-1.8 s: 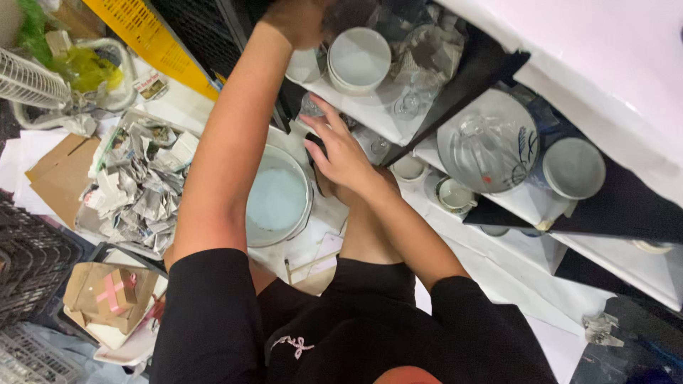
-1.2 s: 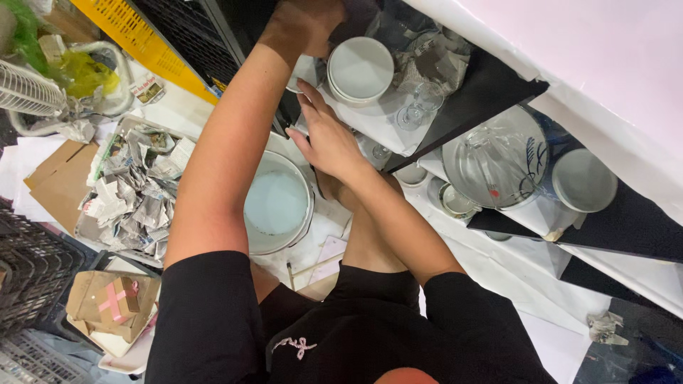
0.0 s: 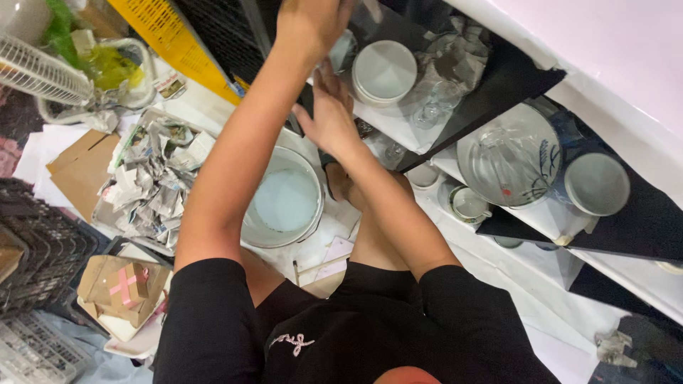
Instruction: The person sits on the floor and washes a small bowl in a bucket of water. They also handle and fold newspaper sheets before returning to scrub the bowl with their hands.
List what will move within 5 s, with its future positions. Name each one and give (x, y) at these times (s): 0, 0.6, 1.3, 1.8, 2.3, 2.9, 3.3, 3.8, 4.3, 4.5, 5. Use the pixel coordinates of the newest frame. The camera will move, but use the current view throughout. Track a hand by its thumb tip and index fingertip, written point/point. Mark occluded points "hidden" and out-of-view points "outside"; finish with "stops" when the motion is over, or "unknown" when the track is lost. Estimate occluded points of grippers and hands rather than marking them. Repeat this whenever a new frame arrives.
small blue-and-white patterned dish: hidden hidden (199, 266) (217, 253) (242, 249) (350, 289) (427, 212) (427, 185) stops
newspaper sheet with small blue label: (366, 11) (251, 190) (230, 253) (253, 231) (319, 218) (373, 312) (419, 229) (419, 229) (419, 229) (415, 227) (335, 299)
left hand: outside (223, 214)/(218, 191) (215, 267)/(207, 252) (244, 257)/(242, 258) (250, 246)/(253, 251) (343, 268)/(342, 271) (385, 297)/(390, 275) (391, 284)/(395, 268) (390, 281)/(395, 266) (389, 280)/(393, 267) (364, 256)/(351, 223)
right hand: (296, 109)/(320, 69) (318, 171)/(295, 168) (283, 222)/(275, 222) (288, 225)/(284, 226) (348, 217)/(346, 216) (387, 281)/(387, 277) (432, 221)/(427, 222) (423, 193)/(420, 203) (429, 197)/(420, 204) (427, 202)/(421, 205) (410, 223)/(414, 206)

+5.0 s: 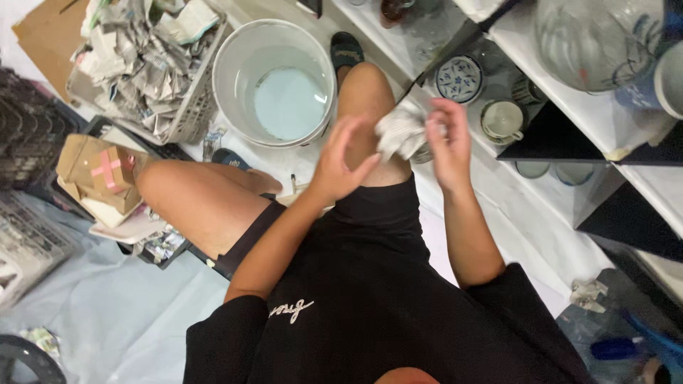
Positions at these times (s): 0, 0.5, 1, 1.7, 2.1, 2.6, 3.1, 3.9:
newspaper sheet with small blue label: (403, 130) (139, 153) (145, 152) (159, 149) (163, 156) (158, 162) (127, 150) (131, 147)
left hand: (376, 157)/(364, 117) (257, 148)/(252, 140) (263, 152)/(271, 158) (237, 141)/(245, 147) (188, 141)/(203, 135) (236, 139)/(245, 135) (256, 137)/(258, 132) (216, 131)/(222, 126)
right hand: (429, 125)/(436, 104) (284, 156)/(269, 101) (280, 152)/(261, 108) (298, 138)/(294, 125) (300, 151)/(302, 154) (288, 126)/(288, 105) (312, 78)/(307, 84) (287, 111)/(282, 102)

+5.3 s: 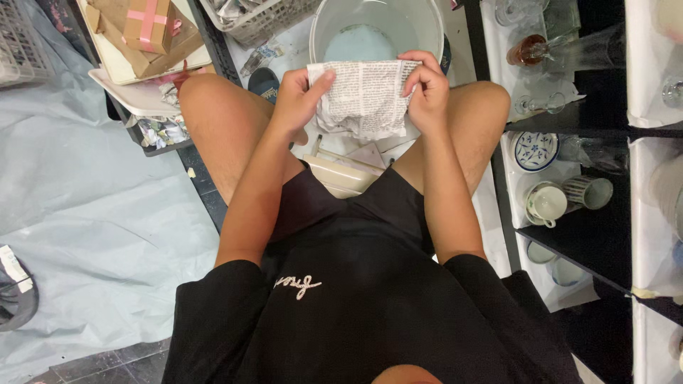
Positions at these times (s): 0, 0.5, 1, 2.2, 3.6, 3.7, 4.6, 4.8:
newspaper sheet with small blue label: (363, 98) (350, 111) (336, 77) (353, 90) (360, 98) (351, 69) (360, 84) (362, 80)
left hand: (328, 73)/(338, 78) (349, 106)/(350, 86) (325, 84)/(319, 57) (324, 95)/(338, 86) (350, 95)/(353, 87) (344, 77)/(345, 68) (331, 80)/(352, 77) (341, 78)/(348, 58)
right hand: (414, 84)/(406, 92) (367, 111)/(369, 105) (365, 87)/(364, 87) (380, 81)/(382, 60) (380, 65)/(382, 53) (374, 74)/(378, 49) (375, 86)/(372, 65) (373, 79)/(376, 62)

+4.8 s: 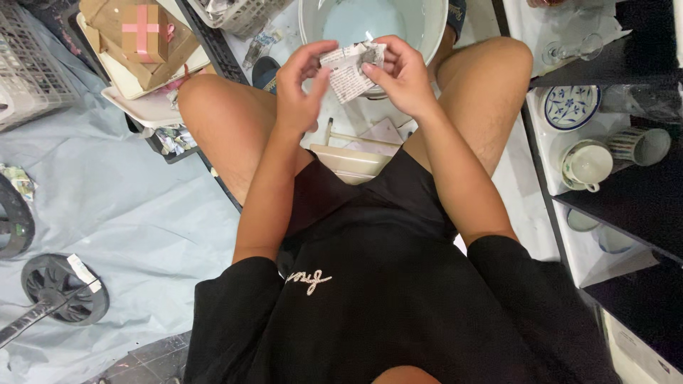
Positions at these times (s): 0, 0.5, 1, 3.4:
newspaper sheet with small blue label: (352, 70) (359, 96) (355, 65) hidden
left hand: (329, 72)/(333, 51) (351, 88)/(345, 79) (342, 73)/(340, 62) (266, 59)/(247, 22)
right hand: (366, 67)/(367, 48) (360, 75)/(357, 66) (364, 67)/(360, 59) outside

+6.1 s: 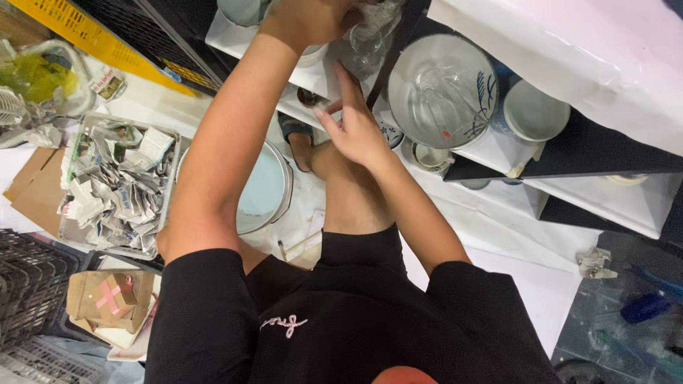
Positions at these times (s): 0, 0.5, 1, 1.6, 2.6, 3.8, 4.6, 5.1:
white mug with yellow picture: hidden hidden hidden (287, 184) (274, 193) (265, 143) (258, 42) outside
newspaper sheet with blue headline: (376, 23) (372, 6) outside (245, 162) (238, 168) (301, 145) (299, 179) (303, 168)
right hand: (319, 113)/(341, 65) (323, 125)/(339, 74) (312, 127)/(313, 94) (298, 167)/(272, 162) (256, 155)/(241, 170) (312, 132)/(299, 129) (324, 166)/(298, 155) (332, 152)/(310, 140)

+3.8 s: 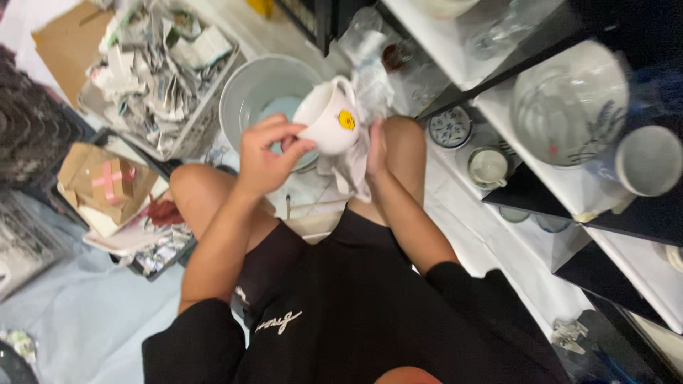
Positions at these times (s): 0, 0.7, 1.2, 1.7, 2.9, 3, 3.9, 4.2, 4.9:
white mug with yellow picture: (328, 118) (360, 14) outside outside outside hidden hidden hidden hidden
newspaper sheet with blue headline: (361, 133) (361, 172) (365, 162) (366, 155) (314, 226) (316, 221) (312, 218) (315, 228) (325, 226)
black smartphone: hidden hidden hidden hidden hidden hidden (420, 124) (380, 81) (395, 65)
right hand: (378, 126)/(364, 117) (393, 169)/(366, 147) (402, 157)/(381, 136) (396, 163)/(380, 133) unknown

